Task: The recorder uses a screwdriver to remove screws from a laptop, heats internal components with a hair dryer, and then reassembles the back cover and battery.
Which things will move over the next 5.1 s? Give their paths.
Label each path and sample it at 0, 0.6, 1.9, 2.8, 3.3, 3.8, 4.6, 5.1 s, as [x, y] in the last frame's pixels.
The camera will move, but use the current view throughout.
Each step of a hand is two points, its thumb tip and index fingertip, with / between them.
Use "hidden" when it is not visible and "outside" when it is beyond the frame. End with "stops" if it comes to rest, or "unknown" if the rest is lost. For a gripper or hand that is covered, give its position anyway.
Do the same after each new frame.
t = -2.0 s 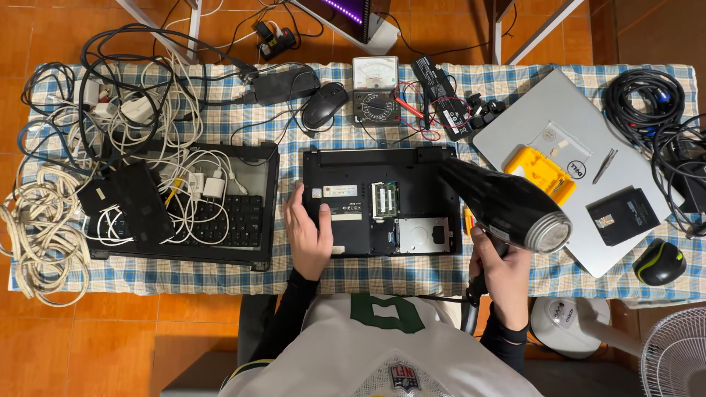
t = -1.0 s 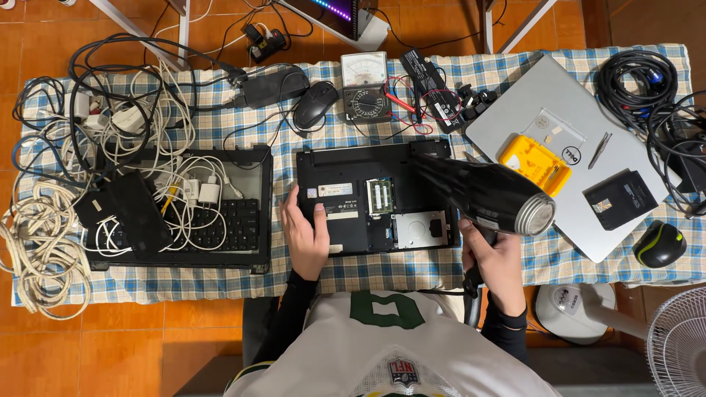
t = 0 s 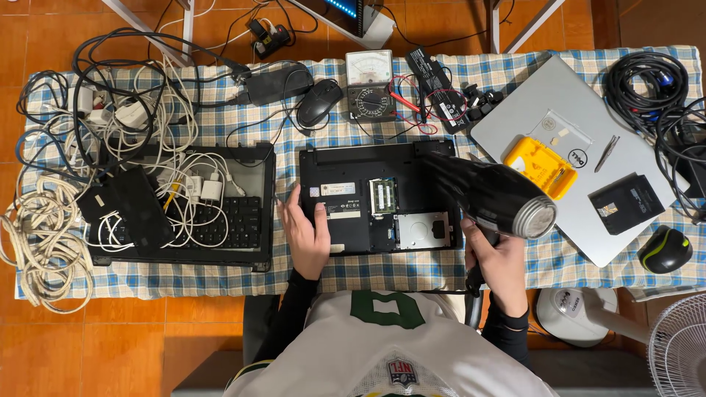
black hair dryer: [493, 197] [486, 196] [519, 204] [538, 263] [534, 277] [496, 268] [433, 197] [368, 119]
left hand: [321, 207]/[299, 187] [320, 206]/[298, 187] [321, 209]/[301, 189] [317, 211]/[298, 191] [317, 212]/[299, 193] [312, 217]/[296, 198] [268, 239]/[244, 215] [86, 364]/[26, 344]
right hand: [467, 222]/[466, 223] [460, 222]/[460, 232] [490, 227]/[490, 228] [514, 299]/[513, 304] [516, 310]/[517, 305] [491, 306]/[487, 283] [414, 245]/[409, 235] [332, 179]/[331, 186]

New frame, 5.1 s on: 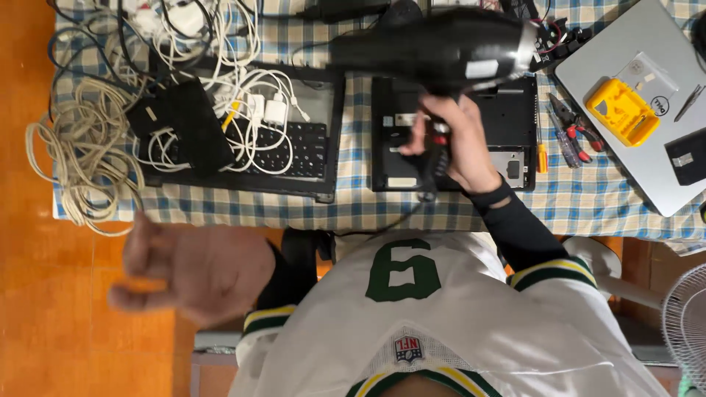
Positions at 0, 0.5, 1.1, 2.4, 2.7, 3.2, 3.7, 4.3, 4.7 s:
black hair dryer: [441, 53] [313, 18] [279, 41] [252, 18] stops
black L-shaped laptop back cover: [185, 121] [185, 121] [185, 121] [185, 121] [185, 121] [185, 121] [185, 121] [132, 105] [129, 101]
left hand: [202, 257]/[145, 230] [147, 317]/[78, 296] [172, 297]/[150, 252] [407, 56]/[406, 48] [400, 71]/[397, 44] [407, 106]/[396, 64] [348, 96]/[341, 68] [168, 118]/[107, 125] [165, 118]/[128, 116]
right hand: [429, 99]/[420, 109] [309, 38]/[307, 57] [319, 93]/[325, 100] [519, 49]/[510, 52] [501, 50]/[494, 56] [470, 95]/[472, 55] [460, 106]/[460, 66] [449, 110]/[448, 75] [450, 111]/[450, 74]

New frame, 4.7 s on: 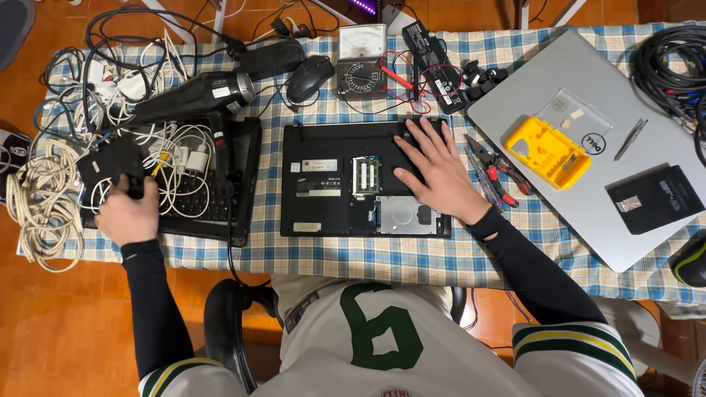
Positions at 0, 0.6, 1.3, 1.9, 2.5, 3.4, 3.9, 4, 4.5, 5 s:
black L-shaped laptop back cover: [119, 168] [156, 110] [356, 123] [366, 124] [369, 122] [422, 185] [413, 194] stops
left hand: [150, 179]/[122, 178] [183, 163]/[148, 134] [363, 179]/[368, 160] [327, 140]/[348, 139] [324, 136]/[348, 126] [381, 221]/[353, 176] [398, 240]/[359, 184] [402, 247]/[361, 184] [404, 253]/[366, 185] [404, 253]/[364, 182]
right hand: [396, 175]/[397, 139] [396, 176]/[397, 136] [417, 155]/[417, 165] [434, 146]/[422, 144] [427, 148]/[415, 150] [470, 203]/[470, 192] [454, 214]/[484, 183] stops

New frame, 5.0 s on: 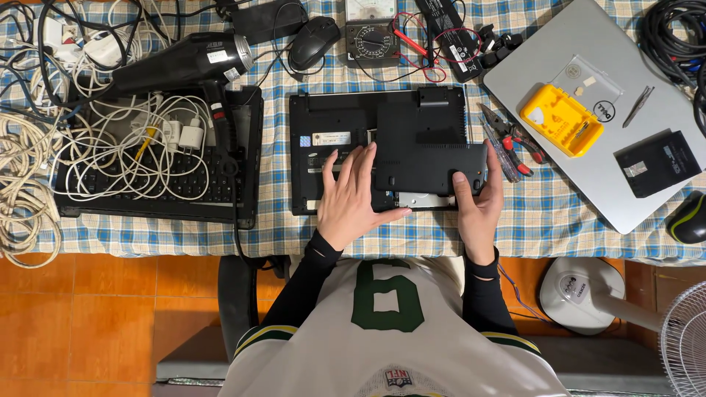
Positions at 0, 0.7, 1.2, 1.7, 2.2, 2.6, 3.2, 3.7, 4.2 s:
black L-shaped laptop back cover: [419, 156] [421, 163] [406, 178] [407, 177] [406, 182] [399, 183] stops
left hand: [409, 215]/[368, 144] [356, 183]/[336, 142] [367, 181]/[353, 148] [379, 181]/[369, 144] [376, 183]/[364, 148] [383, 188]/[383, 155] [400, 192]/[400, 152] [402, 199]/[403, 160] [391, 194]/[402, 162]
right hand: [457, 176]/[486, 144] [460, 180]/[490, 148] [445, 190]/[471, 159] [438, 190]/[465, 157] [425, 197]/[468, 162] [422, 199]/[463, 163] [418, 196]/[457, 161] stops

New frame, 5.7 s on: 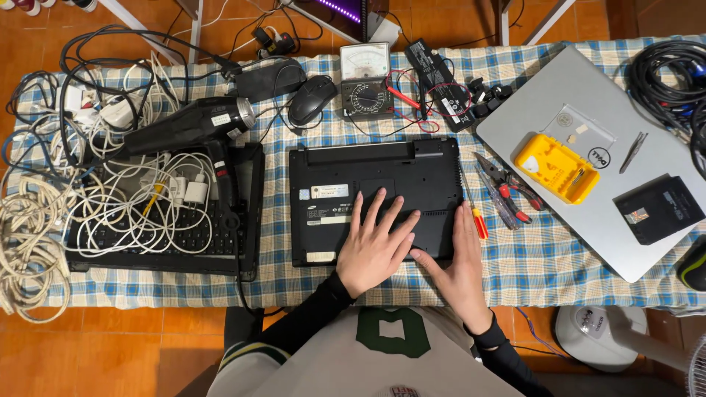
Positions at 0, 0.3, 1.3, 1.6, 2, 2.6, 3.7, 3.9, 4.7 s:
left hand: [412, 240]/[417, 212] [411, 240]/[421, 212] [410, 240]/[420, 211] [408, 240]/[420, 209] [407, 237]/[414, 205] [406, 239]/[417, 210] [408, 242]/[416, 209] [406, 233]/[413, 200] [394, 223]/[381, 185]
right hand: [413, 255]/[461, 207] [421, 252]/[461, 206] [431, 255]/[461, 207] [432, 255]/[458, 209] [437, 256]/[453, 205] [444, 257]/[448, 209] [444, 260]/[443, 218] [441, 256]/[444, 213] [421, 227]/[441, 194]

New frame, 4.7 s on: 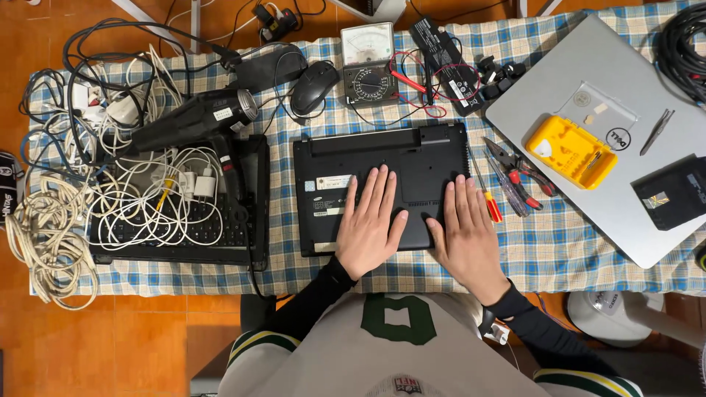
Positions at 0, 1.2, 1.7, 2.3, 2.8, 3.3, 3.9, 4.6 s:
black L-shaped laptop back cover: [407, 218] [408, 216] [405, 218] [398, 219] [405, 222] [411, 216] [390, 223] [394, 225]
left hand: [404, 215]/[389, 175] [403, 213]/[391, 174] [403, 207]/[389, 170] [387, 236]/[381, 192] [389, 247]/[382, 195] [401, 243]/[390, 192] [419, 244]/[425, 211] [425, 260]/[420, 208]
right hand: [431, 219]/[453, 184] [443, 231]/[455, 201] [441, 224]/[454, 191] [456, 227]/[458, 191] [462, 245]/[468, 203] [462, 250]/[477, 200] [443, 241]/[441, 217] [420, 200]/[412, 187]

